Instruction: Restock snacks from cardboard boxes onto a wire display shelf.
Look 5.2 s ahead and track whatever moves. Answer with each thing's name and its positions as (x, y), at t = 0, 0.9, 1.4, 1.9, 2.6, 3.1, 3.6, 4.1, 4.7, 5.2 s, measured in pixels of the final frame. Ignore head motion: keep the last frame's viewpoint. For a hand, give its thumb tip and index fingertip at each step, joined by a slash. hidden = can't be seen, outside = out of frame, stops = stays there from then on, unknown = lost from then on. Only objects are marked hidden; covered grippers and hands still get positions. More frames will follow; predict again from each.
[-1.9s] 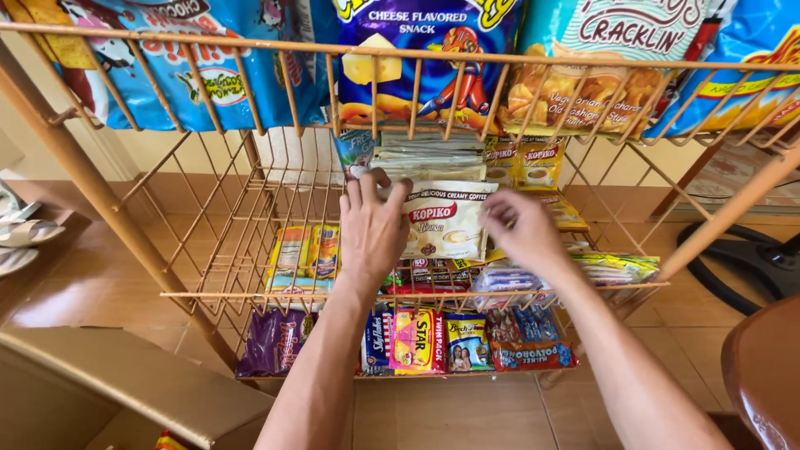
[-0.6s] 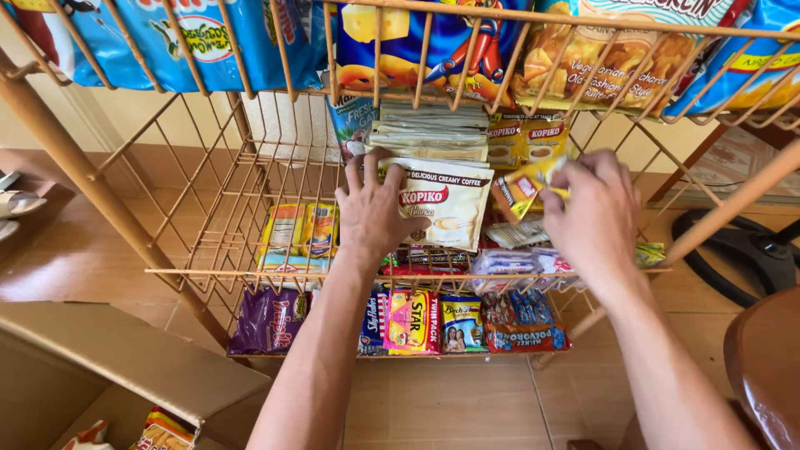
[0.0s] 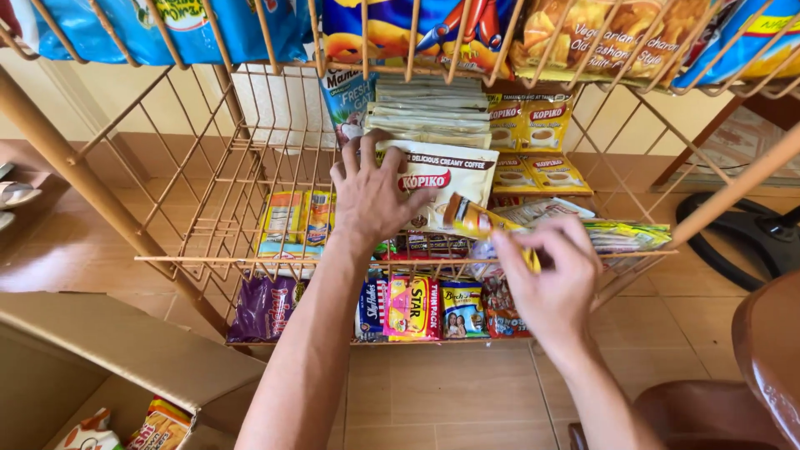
small yellow sachet pack: (485, 225) (432, 232) (432, 232) (432, 232) (432, 232) (432, 232) (430, 223) (422, 228) (411, 244) hidden
yellow Kopiko twin sachet: (538, 174) (538, 174) (535, 118) (530, 111) (535, 136) (513, 171) (526, 162) stops
cream Kopiko Blanca sachets: (438, 185) (435, 186) (433, 187) (434, 182) (433, 188) (431, 182) (434, 172) (420, 184) (399, 162) (399, 162)
left hand: (427, 196)/(397, 164) (424, 179)/(399, 178) (424, 174)/(399, 176) (424, 174)/(399, 173) (421, 180)/(395, 180) (417, 177)/(394, 177) (394, 180)/(399, 167) (386, 236)/(390, 210) (384, 424)/(375, 377) outside/(339, 407)
right hand: (500, 240)/(516, 241) (540, 217)/(520, 213) (541, 174)/(533, 152) (498, 171)/(492, 121) (512, 175)/(497, 145) (526, 187)/(510, 185) (460, 218)/(456, 200) (458, 216)/(466, 195) (418, 394)/(429, 362) (461, 407)/(454, 401)

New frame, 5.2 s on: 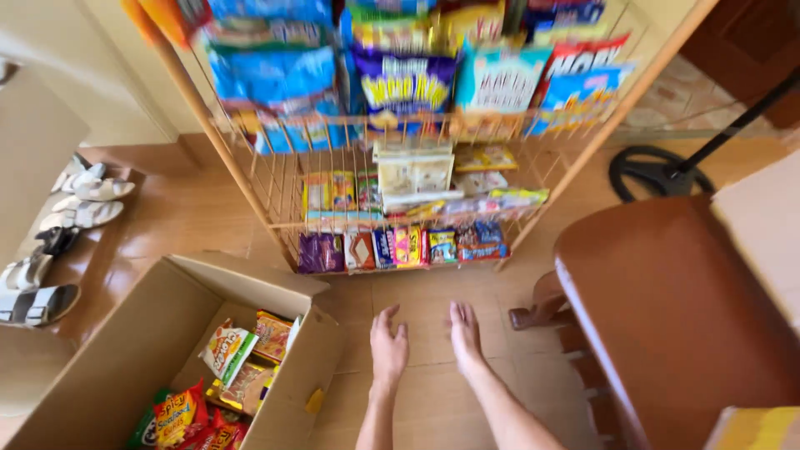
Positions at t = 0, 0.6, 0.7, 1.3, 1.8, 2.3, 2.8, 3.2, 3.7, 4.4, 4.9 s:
left hand: (406, 326)/(399, 309) outside/(515, 409) outside/(597, 442) unknown
right hand: (456, 310)/(453, 309) (556, 446)/(507, 435) outside unknown

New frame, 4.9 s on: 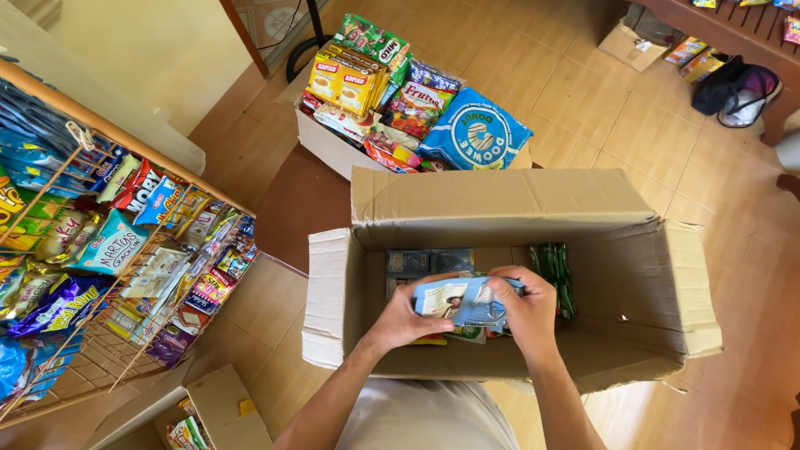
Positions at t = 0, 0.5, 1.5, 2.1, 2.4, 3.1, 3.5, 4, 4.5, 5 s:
stack of light blue twin sachets: (462, 301) (481, 290) (457, 287) (473, 286) (480, 285) (522, 301) (469, 284) (477, 294) (485, 300) (483, 300)
left hand: (453, 329)/(457, 280) (461, 300)/(462, 283) (441, 287)/(433, 267) (461, 300)/(457, 268) (469, 302)/(461, 271) (495, 320)/(492, 279) (458, 293)/(452, 266) (463, 302)/(428, 255) (452, 292)/(443, 256) (463, 306)/(462, 278)
right hand: (491, 282)/(491, 280) (532, 334)/(508, 266) (525, 293)/(488, 270) (496, 288)/(509, 251) (590, 306)/(523, 243) (510, 297)/(501, 278) (513, 282)/(500, 271) (492, 307)/(494, 275) (507, 308)/(504, 278) (574, 281)/(524, 260)

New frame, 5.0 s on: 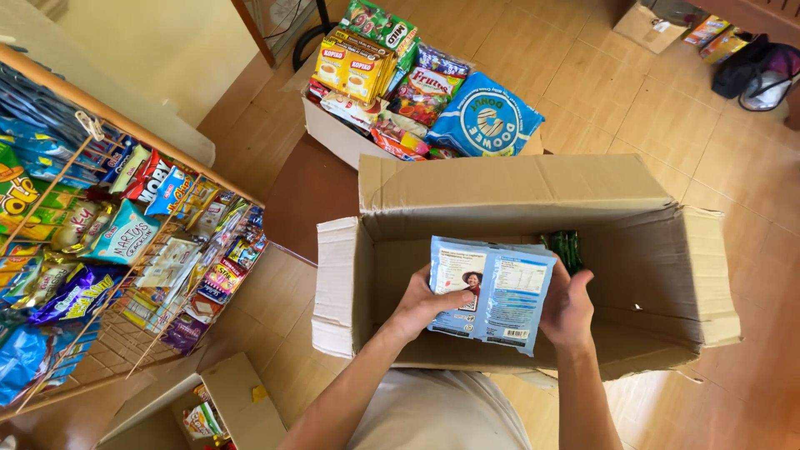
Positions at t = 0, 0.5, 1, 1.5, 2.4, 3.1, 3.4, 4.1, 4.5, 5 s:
stack of light blue twin sachets: (489, 292) (515, 286) (488, 281) (487, 287) (500, 282) (493, 287) (478, 285) (436, 304) (352, 387) outside
left hand: (468, 299)/(468, 270) (475, 288)/(481, 247) (472, 286)/(470, 262) (473, 286)/(439, 224) (470, 285)/(457, 231) (474, 292)/(441, 234) (465, 289)/(437, 251) (416, 312)/(390, 278) (323, 418)/(302, 369) outside
right hand: (583, 273)/(532, 252) (513, 294)/(509, 275) (556, 271)/(512, 260) (537, 308)/(512, 273) (504, 287)/(495, 275) (590, 274)/(510, 251) (505, 297)/(496, 267) (463, 302)/(447, 280) (381, 376)/(366, 335) outside/(260, 443)

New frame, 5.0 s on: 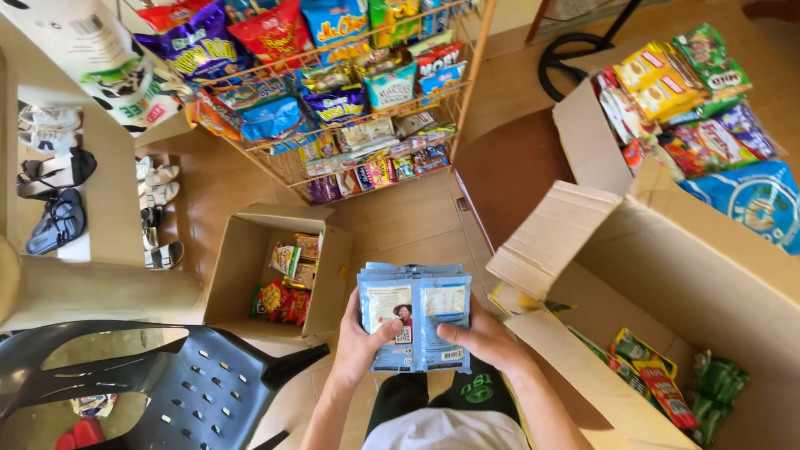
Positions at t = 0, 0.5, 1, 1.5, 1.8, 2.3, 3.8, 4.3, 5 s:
stack of light blue twin sachets: (415, 319) (405, 236) (408, 186) (429, 158) (429, 149) (425, 126) (427, 115) (430, 100) (427, 102)
left hand: (402, 323)/(377, 280) (397, 244)/(374, 217) (401, 195)/(389, 182) (427, 179)/(404, 150) (420, 162)/(402, 143) (420, 143)/(400, 125) (417, 129)/(405, 108) (423, 99)/(407, 97) (420, 97)/(410, 98)
right hand: (439, 332)/(441, 286) (425, 250)/(433, 226) (425, 204)/(425, 177) (445, 173)/(438, 151) (440, 160)/(437, 143) (439, 125)/(436, 113) (444, 86)/(444, 82) (446, 81)/(438, 87) (441, 107)/(438, 109)

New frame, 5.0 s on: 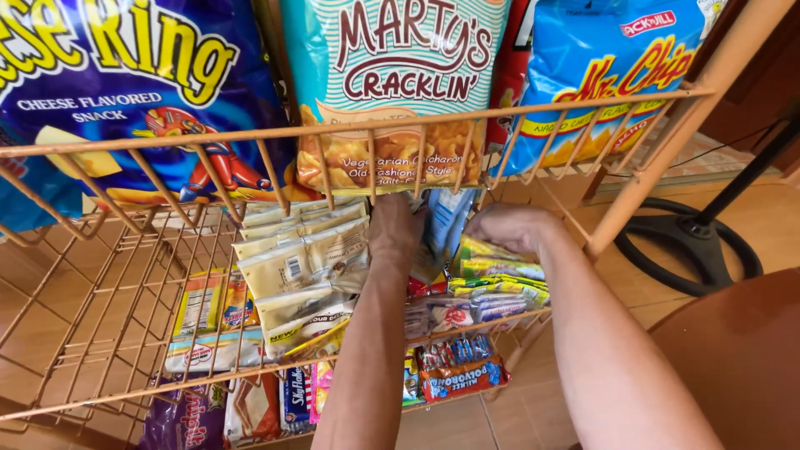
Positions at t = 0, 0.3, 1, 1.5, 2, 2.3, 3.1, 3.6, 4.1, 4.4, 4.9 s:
stack of light blue twin sachets: (444, 222) (446, 214) (444, 213) (439, 206) (442, 203) (438, 218) (447, 239) (447, 239) (447, 239) hidden hidden
left hand: (429, 214)/(406, 214) (433, 216)/(400, 213) (424, 212)/(401, 204) (422, 236)/(424, 229) (424, 243)/(430, 212) (419, 248)/(432, 232) (369, 313)/(368, 290) (371, 362)/(358, 326) outside unknown
right hand: (472, 240)/(463, 244) (463, 256)/(445, 251) (476, 229)/(454, 205) (480, 245)/(444, 232) (477, 219)/(454, 205) (481, 216)/(459, 199) (451, 253)/(431, 252) (468, 378)/(456, 364) outside unknown

